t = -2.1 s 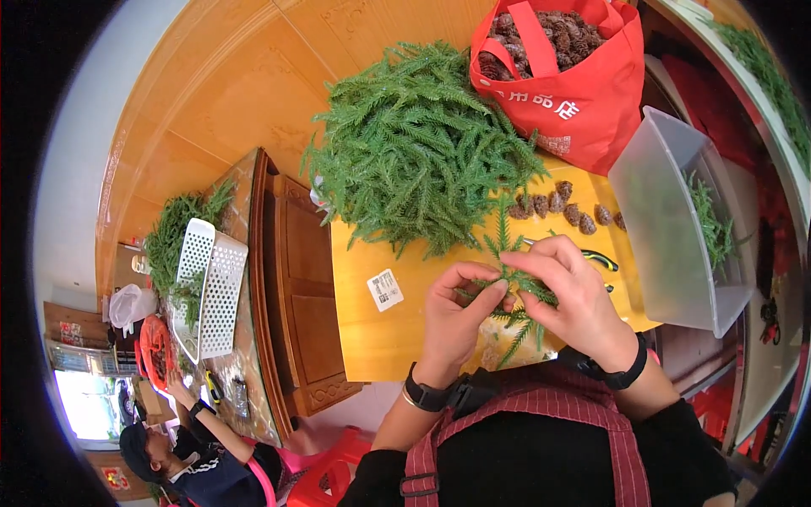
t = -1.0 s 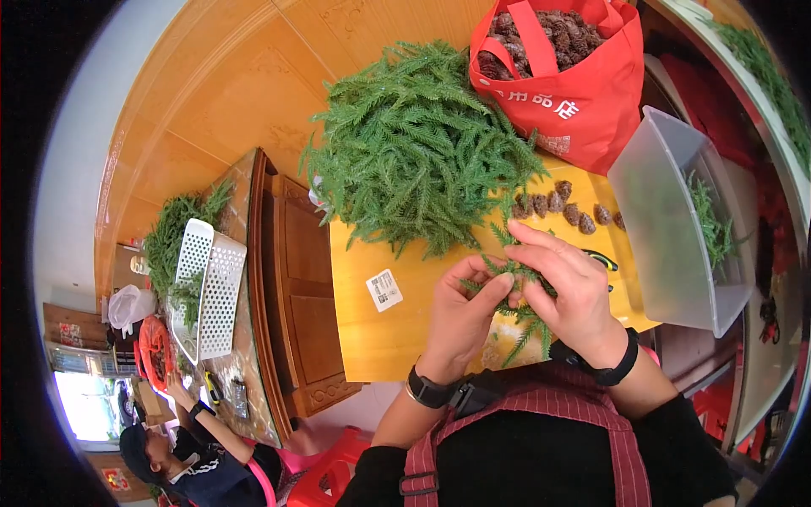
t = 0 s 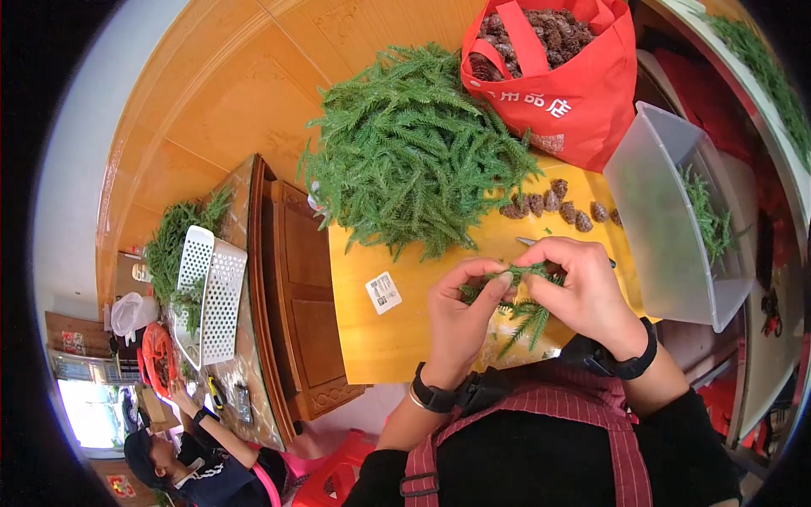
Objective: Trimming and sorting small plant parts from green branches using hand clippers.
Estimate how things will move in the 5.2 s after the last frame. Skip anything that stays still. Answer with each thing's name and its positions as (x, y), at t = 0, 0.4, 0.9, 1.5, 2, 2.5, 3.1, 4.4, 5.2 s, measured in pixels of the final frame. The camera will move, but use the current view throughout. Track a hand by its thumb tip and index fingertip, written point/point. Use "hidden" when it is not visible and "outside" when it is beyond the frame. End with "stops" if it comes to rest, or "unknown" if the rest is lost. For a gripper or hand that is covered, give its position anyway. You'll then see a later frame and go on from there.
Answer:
right hand: (535, 279)/(528, 266) (534, 284)/(532, 264) (525, 291)/(513, 264) (534, 290)/(533, 275) (522, 273)/(523, 284) (512, 302)/(527, 251) (525, 282)/(530, 251) (532, 278)/(528, 261) (531, 304)/(523, 296)

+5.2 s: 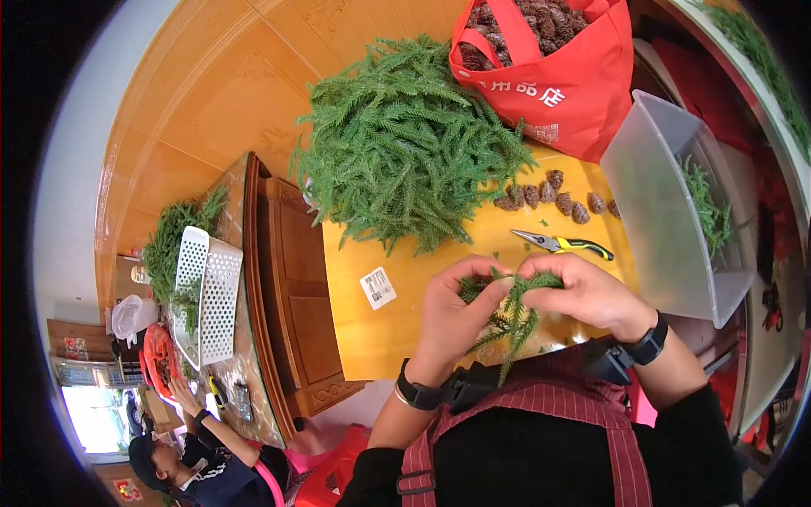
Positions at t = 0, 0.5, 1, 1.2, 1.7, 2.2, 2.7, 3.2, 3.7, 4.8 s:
left hand: (508, 281)/(506, 273) (506, 276)/(503, 269) (505, 268)/(504, 261) (503, 267)/(503, 263) (504, 264)/(502, 260) (512, 284)/(510, 272) (508, 286)/(507, 273) (512, 279)/(507, 267) (516, 281)/(509, 267) (519, 282)/(515, 269)
right hand: (525, 299)/(518, 290) (531, 290)/(533, 271) (536, 279)/(532, 261) (535, 281)/(530, 262) (536, 280)/(535, 263) (535, 278)/(543, 282) (539, 274)/(533, 288) (540, 265)/(529, 281) (535, 281)/(530, 284) (538, 274)/(540, 285)

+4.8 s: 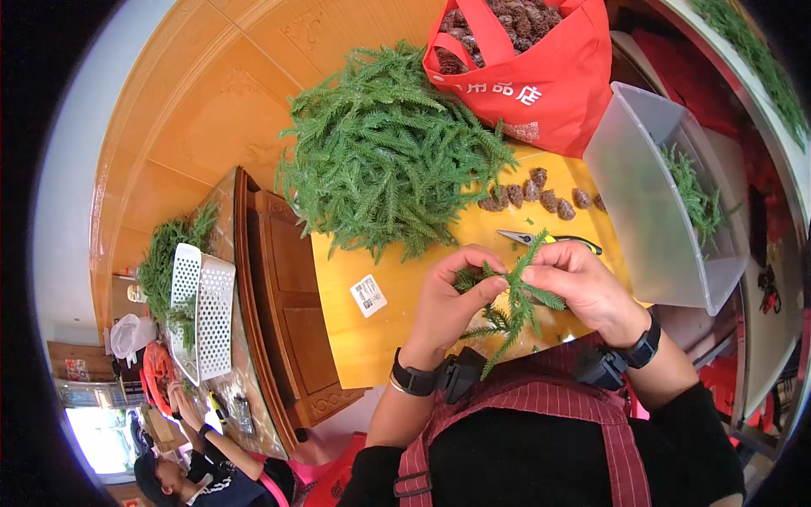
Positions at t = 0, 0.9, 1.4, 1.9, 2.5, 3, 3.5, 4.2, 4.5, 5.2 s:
small green artificial pine sprig: (516, 288) (495, 252) (487, 250) (452, 247) (452, 247) (454, 247) (458, 246) (460, 245) (461, 244) (467, 254)
yellow and black needle-nose pliers: (547, 242) (547, 242) (548, 252) (568, 259) (548, 301) (543, 293) (536, 294) (539, 292) (542, 291) (543, 298)
left hand: (504, 283)/(499, 271) (500, 279)/(489, 266) (483, 283)/(482, 278) (452, 274)/(450, 277) (452, 274)/(453, 276) (452, 273)/(452, 277) (458, 274)/(458, 276) (461, 275)/(464, 270) (463, 275)/(464, 271) (464, 286)/(466, 275)
right hand: (523, 274)/(526, 285) (531, 257)/(529, 260) (563, 263)/(566, 231) (581, 278)/(576, 282) (559, 334)/(546, 318) (558, 332)/(545, 320) (549, 328)/(544, 322) (548, 324)/(550, 313) (548, 322)/(561, 309) (547, 324)/(569, 315)

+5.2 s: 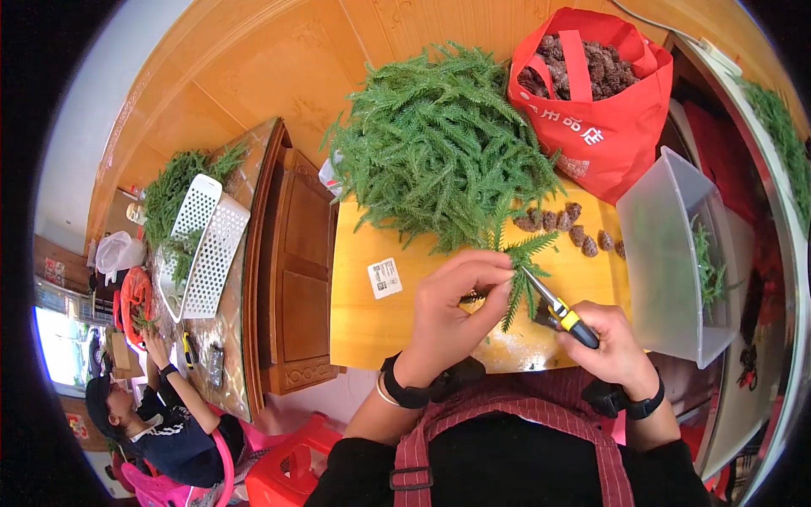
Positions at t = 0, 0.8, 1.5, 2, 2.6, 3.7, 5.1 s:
right hand: (560, 342)/(580, 338) (552, 337)/(564, 329) (551, 341)/(563, 332) (550, 343)/(565, 332) (550, 336)/(568, 329) (545, 339)/(553, 323) (544, 336)/(553, 319)

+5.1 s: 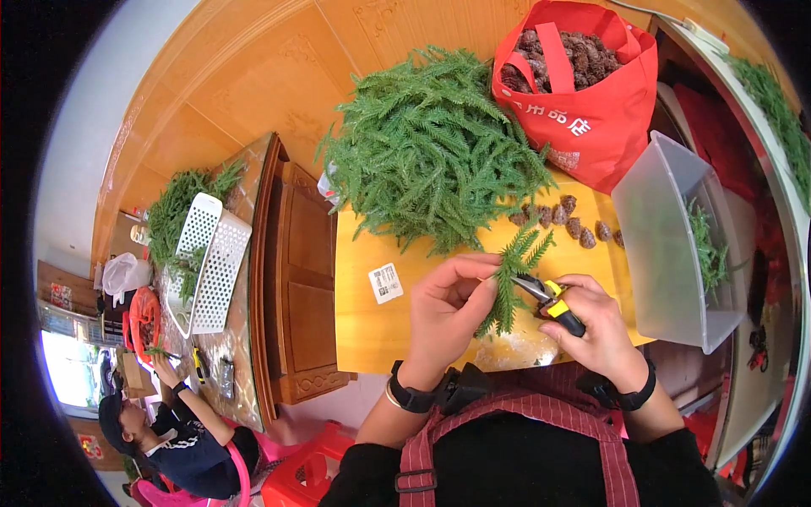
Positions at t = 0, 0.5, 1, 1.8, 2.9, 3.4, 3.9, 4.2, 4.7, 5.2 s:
small green artificial pine sprig: (507, 270) (502, 269) (496, 266) (525, 271) (523, 281) (527, 280) (523, 265) (520, 261) stops
yellow and black needle-nose pliers: (554, 303) (551, 304) (550, 314) (562, 248) (556, 268) (583, 265) (549, 324) (546, 318) (544, 310) (545, 304)
left hand: (491, 284)/(494, 270) (488, 283)/(490, 269) (482, 274)/(486, 257) (516, 279)/(519, 266) (514, 277)/(514, 277) (514, 275)/(519, 270) (507, 267)/(510, 246) (508, 268)/(508, 246) (512, 270)/(505, 257) (515, 276)/(507, 266)
right hand: (544, 331)/(552, 313) (551, 333)/(563, 316) (547, 349)/(555, 338) (531, 291)/(546, 275) (533, 304)/(543, 293) (557, 304)/(564, 293) (546, 355)/(557, 347) (541, 349)/(556, 345) (535, 340)/(552, 343) (533, 332)/(541, 327)

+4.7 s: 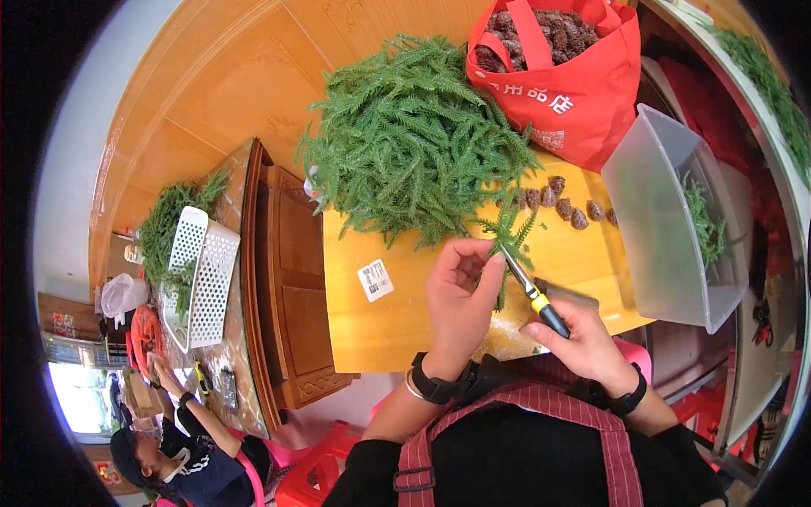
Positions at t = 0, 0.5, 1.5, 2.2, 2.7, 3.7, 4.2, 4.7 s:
small green artificial pine sprig: (504, 246) (507, 247) (507, 248) (508, 249) (515, 253) (505, 251) (505, 251) (492, 263)
yellow and black needle-nose pliers: (537, 298) (538, 291) (539, 295) (540, 296) (538, 299) (537, 296) (536, 299) (573, 310)
left hand: (500, 259)/(492, 246) (504, 265)/(494, 255) (506, 270)/(499, 259) (505, 271)/(500, 259) (505, 273)/(499, 260) (500, 276)/(497, 266) (502, 276)/(497, 266) (483, 272)/(478, 260)
right hand: (530, 330)/(548, 331) (528, 321)/(536, 315) (529, 324)/(549, 323) (529, 322)/(545, 321) (534, 334)/(520, 319) (523, 325)/(538, 308) (525, 325)/(536, 309) (565, 349)/(570, 341)

